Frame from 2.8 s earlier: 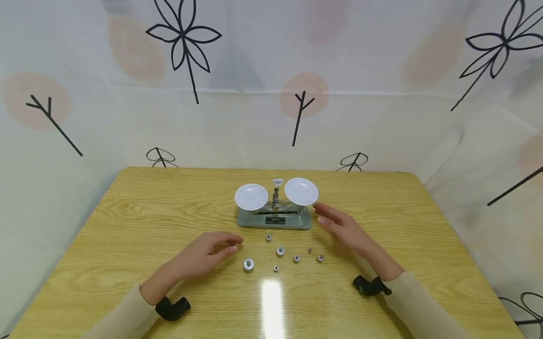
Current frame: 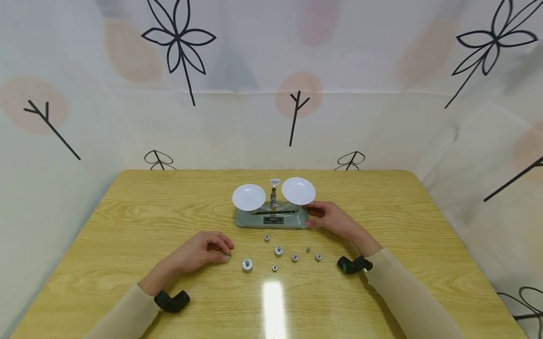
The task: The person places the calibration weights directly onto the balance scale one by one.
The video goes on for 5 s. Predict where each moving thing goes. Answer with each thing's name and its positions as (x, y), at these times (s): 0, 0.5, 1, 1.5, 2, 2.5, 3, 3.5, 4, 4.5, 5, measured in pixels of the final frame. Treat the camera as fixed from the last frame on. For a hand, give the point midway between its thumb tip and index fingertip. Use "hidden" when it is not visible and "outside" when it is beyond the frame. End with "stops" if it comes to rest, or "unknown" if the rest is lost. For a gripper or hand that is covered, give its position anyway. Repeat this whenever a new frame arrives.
small silver calibration weight: (227, 256) (230, 254) (229, 252) (229, 245) (229, 232) (233, 216) (237, 206) (237, 195) (244, 188) (250, 185) (255, 190)
left hand: (237, 259) (238, 256) (238, 253) (237, 245) (237, 232) (240, 217) (245, 208) (243, 197) (250, 189) (258, 186) (262, 191)

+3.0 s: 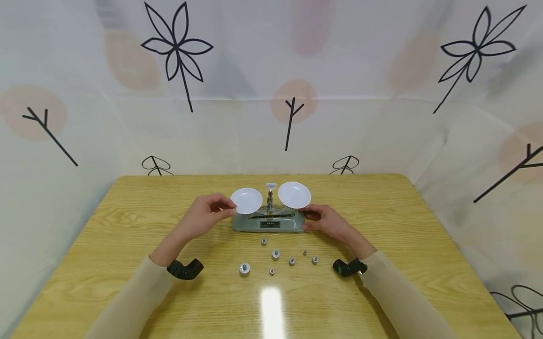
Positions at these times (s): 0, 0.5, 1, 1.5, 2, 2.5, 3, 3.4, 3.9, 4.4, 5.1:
small silver calibration weight: (234, 209) (234, 198) (241, 191) (247, 189) (252, 193) (253, 197) stops
left hand: (242, 212) (240, 200) (247, 193) (254, 189) (259, 195) (261, 197) (259, 197) (251, 198) (234, 202) (230, 226) (246, 260)

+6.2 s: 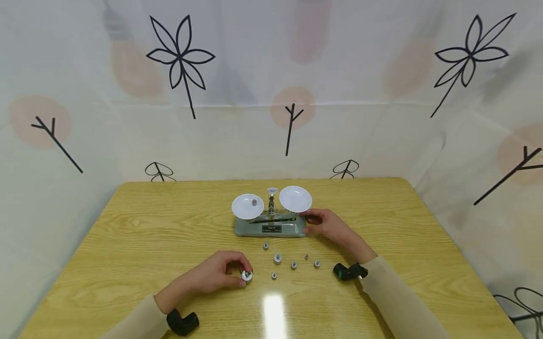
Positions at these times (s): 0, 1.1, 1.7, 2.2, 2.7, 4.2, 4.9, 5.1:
large silver calibration weight: (247, 276) (245, 277) (245, 273) (247, 262) (245, 246) (243, 206) (243, 195) (243, 195)
left hand: (256, 279) (255, 281) (254, 275) (256, 265) (254, 249) (251, 208) (251, 197) (252, 197)

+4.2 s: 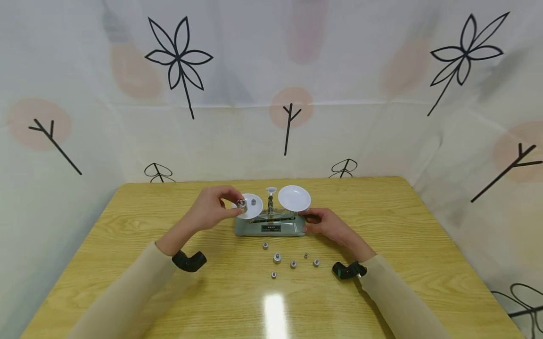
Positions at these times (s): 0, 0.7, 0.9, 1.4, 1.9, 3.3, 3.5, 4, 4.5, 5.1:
large silver calibration weight: (242, 205) (242, 194) (242, 194) (245, 197) stops
left hand: (250, 207) (250, 196) (251, 196) (254, 197) (254, 198) (246, 197) (245, 198) (248, 205) (253, 213) (257, 223)

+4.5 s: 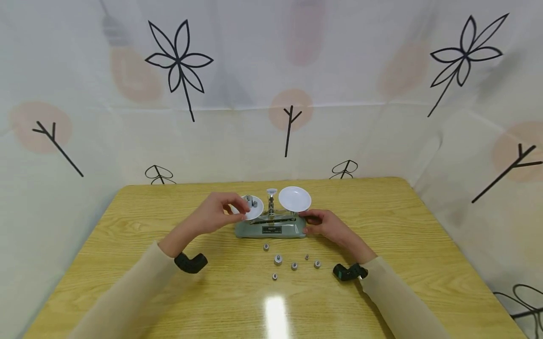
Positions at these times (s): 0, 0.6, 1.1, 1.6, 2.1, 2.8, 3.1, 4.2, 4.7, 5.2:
left hand: (254, 216) (260, 226) (266, 238) (273, 250) (281, 260) (288, 265) (289, 268) (285, 267) (284, 265) (281, 258)

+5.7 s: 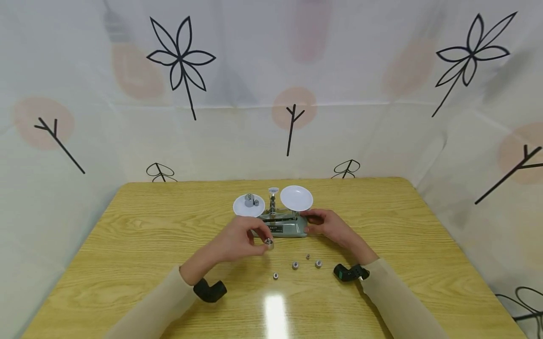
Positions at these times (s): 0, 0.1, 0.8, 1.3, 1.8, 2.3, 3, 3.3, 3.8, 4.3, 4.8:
medium silver calibration weight: (269, 244) (267, 241) (251, 222) (242, 208) (242, 202) stops
left hand: (277, 246) (275, 245) (259, 225) (249, 211) (248, 204) (250, 205) (250, 204) (248, 205) (256, 213) (267, 231) (274, 244)

